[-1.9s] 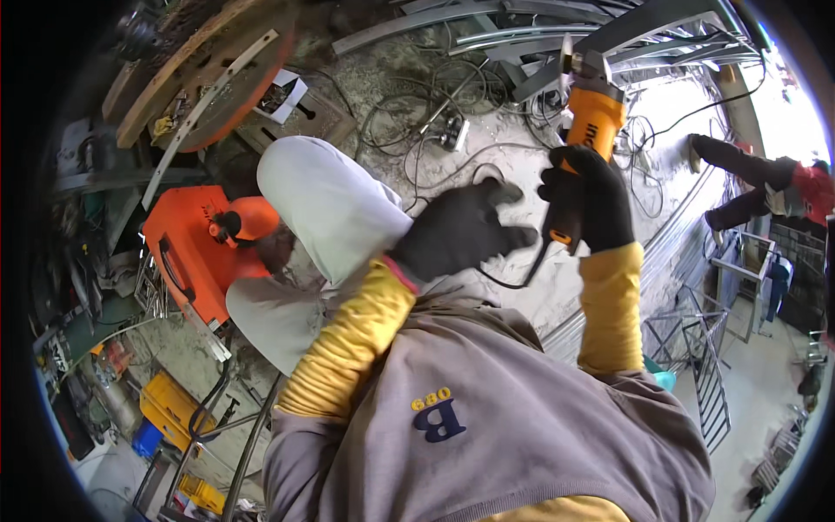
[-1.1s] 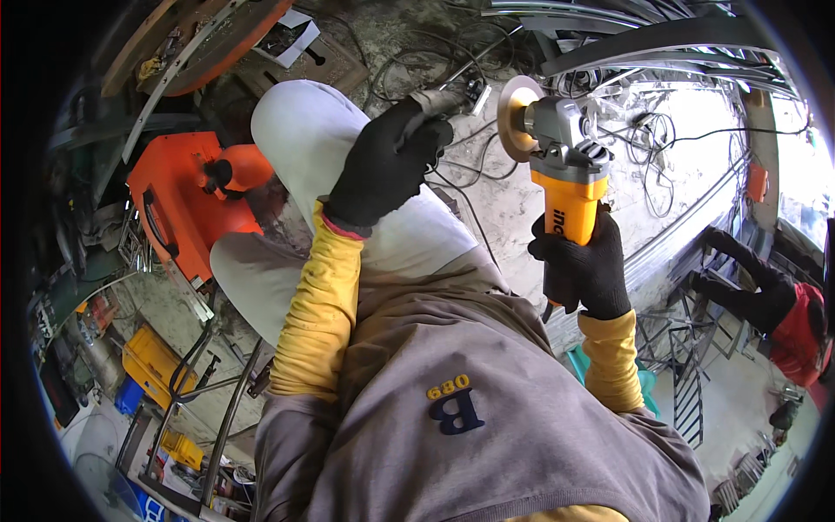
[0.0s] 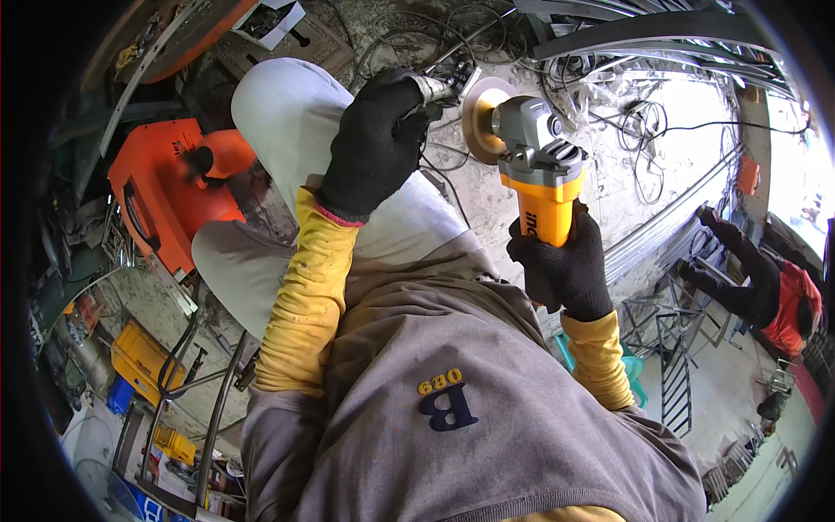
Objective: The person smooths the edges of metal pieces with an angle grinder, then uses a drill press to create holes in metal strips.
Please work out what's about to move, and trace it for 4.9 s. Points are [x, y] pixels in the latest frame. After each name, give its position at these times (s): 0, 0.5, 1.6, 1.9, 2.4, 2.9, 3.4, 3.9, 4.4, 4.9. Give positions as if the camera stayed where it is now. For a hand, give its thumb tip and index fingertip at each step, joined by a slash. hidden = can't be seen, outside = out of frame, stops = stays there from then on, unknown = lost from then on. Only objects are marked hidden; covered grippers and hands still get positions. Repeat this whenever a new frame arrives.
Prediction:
yellow angle grinder: [544, 194] [544, 192] [550, 194] [546, 191] [543, 191] [542, 190] [562, 183] [553, 183] [554, 190] [549, 195]
right hand: [512, 245]/[527, 210] [517, 242]/[529, 213] [518, 243]/[533, 213] [518, 242]/[531, 206] [516, 241]/[529, 204] [516, 241]/[528, 204] [532, 238]/[544, 202] [523, 238]/[535, 202] [525, 245]/[538, 216] [523, 249]/[534, 216]

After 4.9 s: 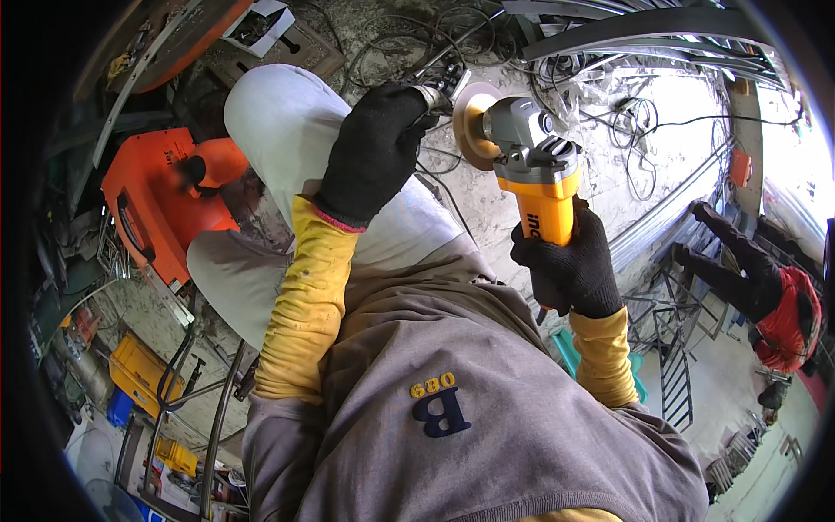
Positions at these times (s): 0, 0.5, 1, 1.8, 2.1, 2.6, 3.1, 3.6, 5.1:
right hand: [518, 251]/[528, 216] [518, 248]/[529, 211] [529, 250]/[540, 213] [521, 253]/[530, 212] [523, 255]/[531, 216] [525, 259]/[535, 218] [521, 253]/[533, 216] [536, 253]/[545, 219] [533, 248]/[543, 209]

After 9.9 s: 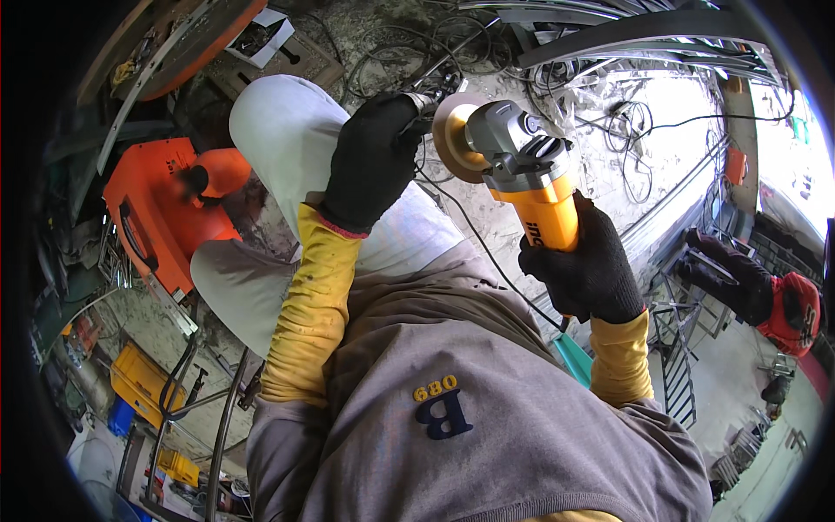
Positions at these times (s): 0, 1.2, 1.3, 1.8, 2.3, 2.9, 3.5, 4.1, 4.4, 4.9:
yellow angle grinder: [540, 200] [546, 203] [556, 205] [541, 200] [573, 187] [584, 176] [568, 178] [554, 194] [550, 200] [547, 201]
right hand: [528, 256]/[536, 221] [533, 260]/[540, 226] [537, 261]/[547, 228] [528, 257]/[535, 223] [546, 242]/[553, 210] [556, 223]/[558, 199] [541, 230]/[547, 203] [532, 253]/[540, 220] stops

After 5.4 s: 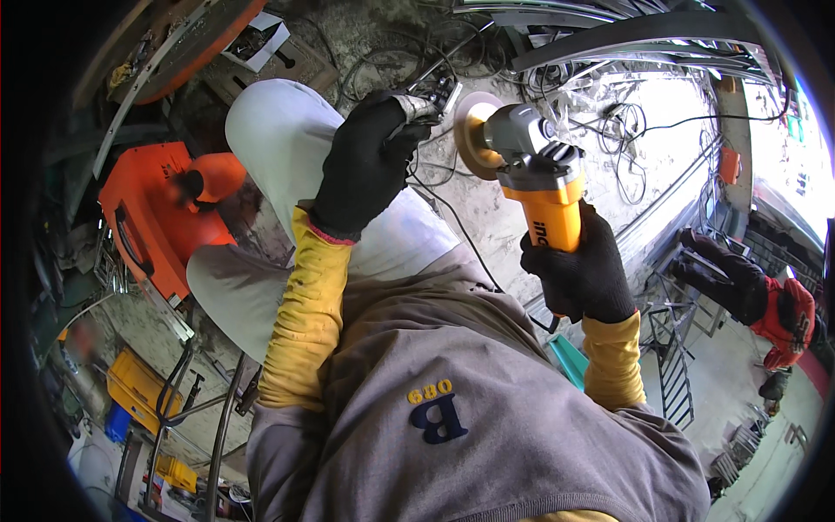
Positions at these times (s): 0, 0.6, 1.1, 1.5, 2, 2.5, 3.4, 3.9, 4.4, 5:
yellow angle grinder: [548, 200] [539, 204] [535, 207] [546, 210] [535, 203] [549, 209] [539, 207] [530, 204] [543, 207] [531, 203]
left hand: [417, 130]/[423, 110] [416, 129]/[420, 105] [414, 129]/[421, 104] [416, 128]/[424, 109] [411, 129]/[416, 102] [413, 129]/[422, 109] [411, 126]/[418, 110] [408, 129]/[409, 113] [412, 127]/[418, 110] [410, 133]/[405, 114]

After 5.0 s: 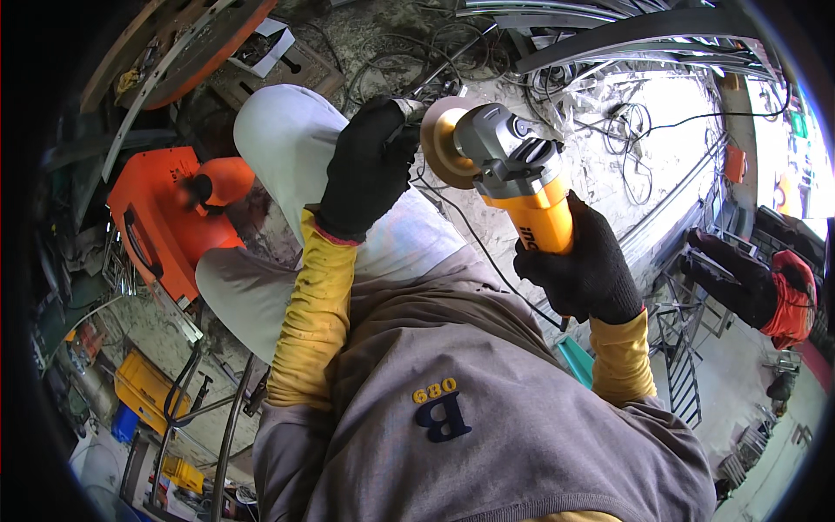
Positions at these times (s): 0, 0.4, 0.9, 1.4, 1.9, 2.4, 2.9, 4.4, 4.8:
yellow angle grinder: [534, 204] [549, 206] [533, 203] [551, 207] [531, 205] [551, 206] [529, 205] [535, 205] [540, 205]

